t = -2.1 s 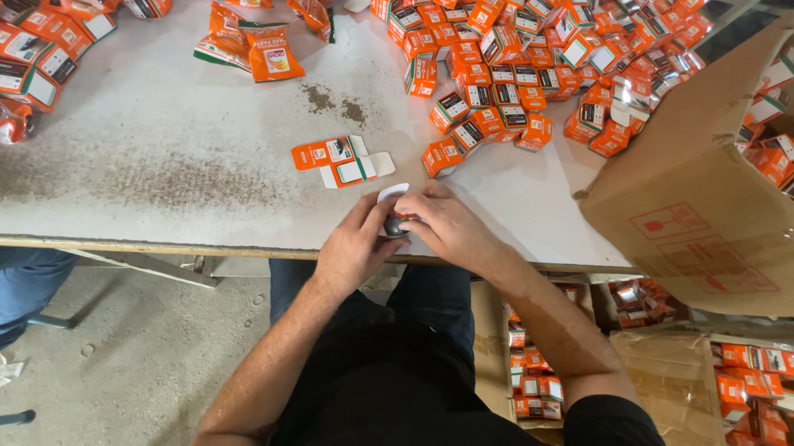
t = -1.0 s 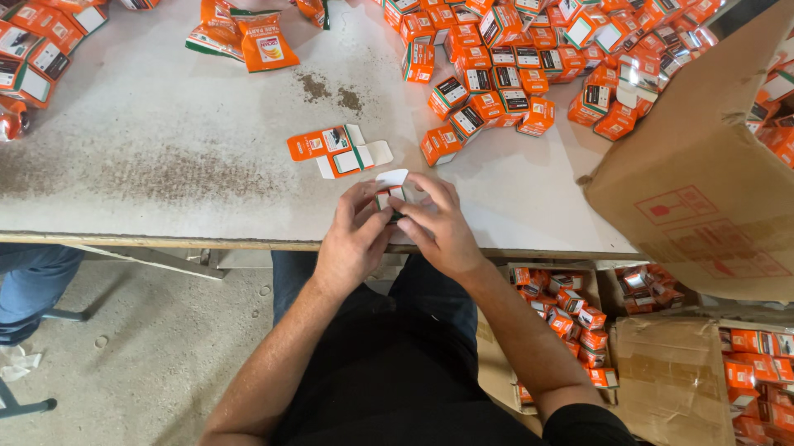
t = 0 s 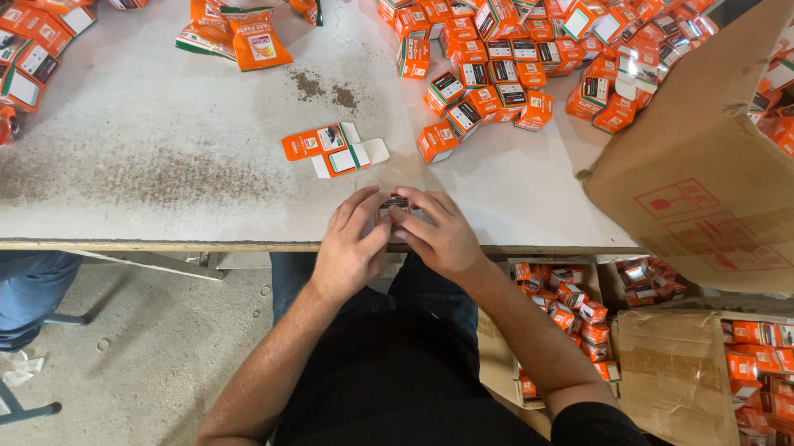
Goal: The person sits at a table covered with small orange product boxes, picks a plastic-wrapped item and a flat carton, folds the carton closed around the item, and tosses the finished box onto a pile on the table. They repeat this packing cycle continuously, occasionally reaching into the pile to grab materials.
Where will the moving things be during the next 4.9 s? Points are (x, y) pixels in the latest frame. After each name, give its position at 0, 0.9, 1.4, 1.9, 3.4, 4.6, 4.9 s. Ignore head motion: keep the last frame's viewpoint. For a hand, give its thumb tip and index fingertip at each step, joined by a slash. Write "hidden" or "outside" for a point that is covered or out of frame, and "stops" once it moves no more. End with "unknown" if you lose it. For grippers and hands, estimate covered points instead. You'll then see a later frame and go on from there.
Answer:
small orange product box: (395, 206) (424, 103) stops
small orange product box: hidden outside (365, 68) (321, 72) (389, 198) stops
orange plastic pouch: hidden hidden outside outside (424, 188) (387, 200) (388, 199)
left hand: (383, 235)/(387, 220) (347, 11)/outside (340, 32)/(345, 8) outside (380, 225)/(375, 212) (386, 223)/(381, 173) (390, 223)/(387, 176)
right hand: (399, 236)/(392, 211) (392, 169)/(394, 146) (406, 153)/(408, 131) (407, 135)/(419, 102) (409, 183)/(412, 174) (407, 217)/(387, 183) (402, 203)/(395, 184)

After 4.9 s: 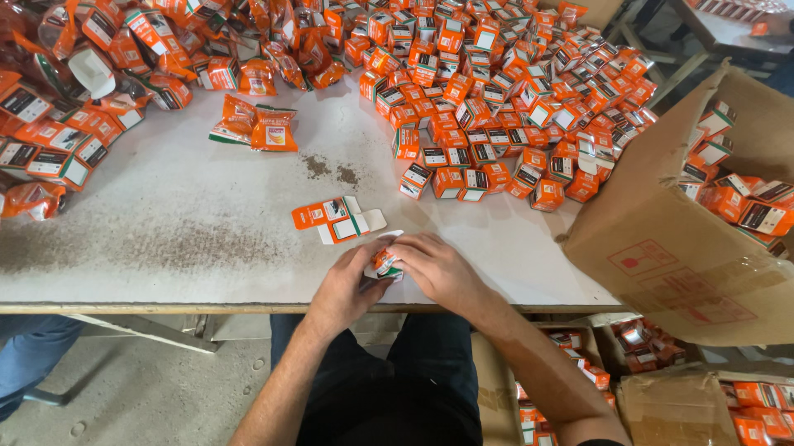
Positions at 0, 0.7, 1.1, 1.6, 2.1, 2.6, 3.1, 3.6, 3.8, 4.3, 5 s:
small orange product box: (386, 260) (392, 261) (389, 260) (390, 263) (390, 259) (391, 257) (396, 267) (394, 271) (392, 271) (431, 195) (431, 195)
left hand: (388, 285)/(384, 242) (384, 286)/(375, 256) (392, 288)/(384, 266) (392, 286)/(376, 266) (399, 283)/(378, 257) (398, 279)/(385, 247) (397, 294)/(382, 273) (392, 294)/(379, 269) (387, 292)/(384, 283) (227, 79)/(171, 34) (203, 87)/(193, 78)
right hand: (399, 266)/(392, 249) (388, 288)/(392, 253) (398, 281)/(404, 245) (401, 278)/(410, 243) (406, 266)/(402, 245) (405, 266)/(394, 248) (411, 269)/(405, 243) (398, 279)/(390, 263) (395, 294)/(388, 271) (409, 261)/(403, 236) (411, 297)/(405, 282)

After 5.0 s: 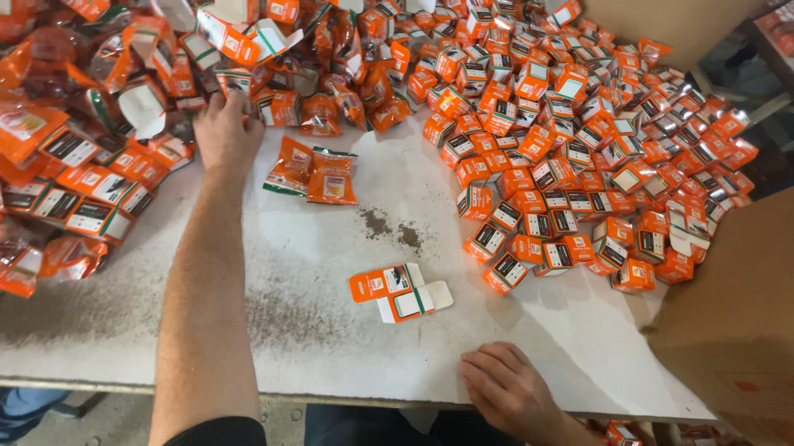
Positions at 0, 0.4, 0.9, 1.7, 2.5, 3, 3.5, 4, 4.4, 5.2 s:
small orange product box: (233, 87) (290, 188) (280, 200) (326, 174) (443, 356) (437, 348) (444, 340) (449, 344) stops
orange plastic pouch: (331, 177) (339, 184) (401, 198) (473, 380) (485, 373) (469, 327) (472, 323) (505, 358) (453, 368) (453, 351)
orange plastic pouch: (289, 168) (339, 219) (368, 233) stops
left hand: (254, 115)/(245, 106) (296, 216)/(289, 205) (259, 187)/(236, 161) (314, 191)/(326, 153) (416, 374)/(431, 359) (402, 364)/(419, 341) (433, 368)/(423, 344) (442, 364)/(443, 323) (437, 369)/(443, 327) (446, 366)/(446, 325)
right hand: (468, 377)/(464, 362) (330, 199)/(326, 161) (385, 193)/(401, 191) (463, 374)/(474, 366) (459, 376)/(472, 332) (452, 324)/(455, 311) (456, 318)/(462, 307) (482, 369)/(509, 336) (447, 377)/(448, 348) (453, 355)/(463, 331)

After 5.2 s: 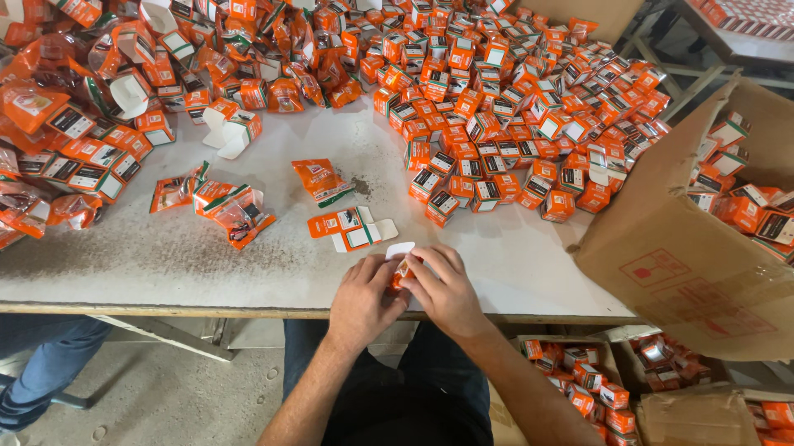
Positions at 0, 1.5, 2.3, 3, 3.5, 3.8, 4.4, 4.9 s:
small orange product box: (399, 269) (397, 260) (405, 276) (433, 220) stops
orange plastic pouch: (321, 181) (321, 181) (321, 181) (380, 231) (407, 270) (423, 293) (425, 287) (436, 274)
small orange product box: (213, 196) (213, 196) (213, 196) (213, 196) (224, 185) (249, 77) (399, 275) (403, 277)
left hand: (402, 298)/(398, 260) (400, 297)/(397, 272) (404, 301)/(398, 286) (361, 230)/(360, 221) (213, 191)/(223, 161) (250, 108)/(224, 75) (393, 320)/(394, 276) (391, 303)/(389, 281)
right hand: (405, 283)/(411, 260) (410, 285)/(404, 265) (409, 295)/(403, 277) (375, 283)/(381, 239) (376, 306)/(377, 288) (421, 277)/(412, 267) (404, 287)/(413, 269) (421, 266)/(424, 259)

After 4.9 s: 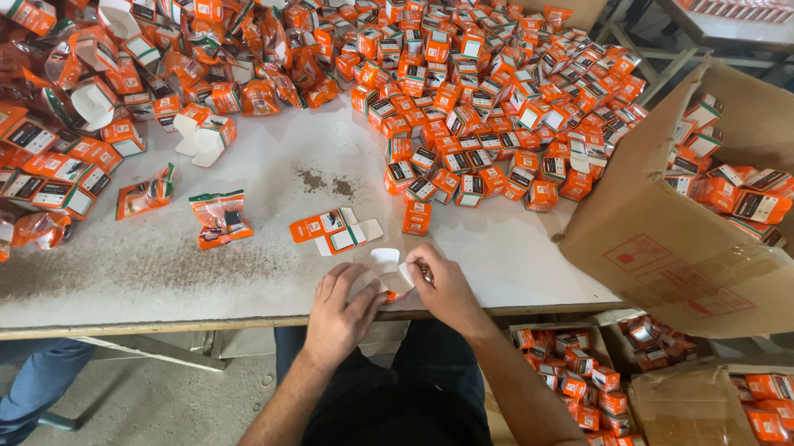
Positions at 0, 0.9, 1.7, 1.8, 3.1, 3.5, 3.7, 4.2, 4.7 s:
orange plastic pouch: (423, 271) (384, 272) (381, 275) (384, 275) hidden hidden hidden hidden hidden
small orange product box: (390, 278) (382, 261) (379, 271) (380, 269) (388, 271) (387, 271) (394, 250) (407, 213) (407, 213)
orange and clear plastic pouch: (221, 219) (221, 219) (221, 219) (221, 219) (221, 219) (221, 219) (221, 219) (321, 274) (369, 305)
left hand: (380, 303)/(376, 282) (392, 294)/(383, 248) (388, 295)/(363, 263) (386, 297)/(376, 269) (381, 294)/(367, 269) (382, 301)/(383, 284) (358, 287)/(363, 254) (293, 238)/(292, 207) (226, 130)/(216, 123)
right hand: (408, 264)/(411, 256) (392, 288)/(386, 258) (390, 281)/(389, 266) (388, 278)/(388, 266) (391, 282)/(383, 262) (395, 299)/(384, 274) (401, 267)/(395, 250) (311, 294)/(312, 245) (378, 309)/(357, 287)

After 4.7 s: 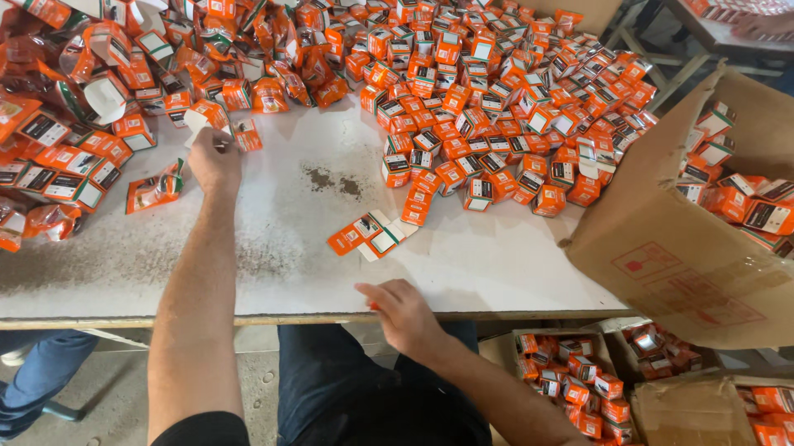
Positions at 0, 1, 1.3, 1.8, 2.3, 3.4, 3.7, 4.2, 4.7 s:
orange and clear plastic pouch: (373, 305) (410, 282) (421, 277) (386, 283) (391, 274) (401, 270) hidden hidden hidden
small orange product box: (208, 123) (388, 278) (392, 270) (385, 273) (388, 272) (401, 263) (395, 268) (399, 283) (400, 285)
left hand: (236, 127)/(226, 120) (387, 316)/(374, 301) (389, 298)/(364, 294) (390, 304)/(381, 260) (391, 300)/(381, 257) (385, 296)/(390, 269) (397, 300)/(390, 275) (401, 305)/(377, 275) (392, 304)/(390, 296)
right hand: (382, 309)/(362, 287) (398, 279)/(405, 272) (417, 296)/(423, 253) (393, 292)/(391, 280) (390, 284)/(392, 259) (400, 285)/(417, 253) (401, 282)/(396, 268) (401, 293)/(396, 273) (403, 308)/(395, 284)

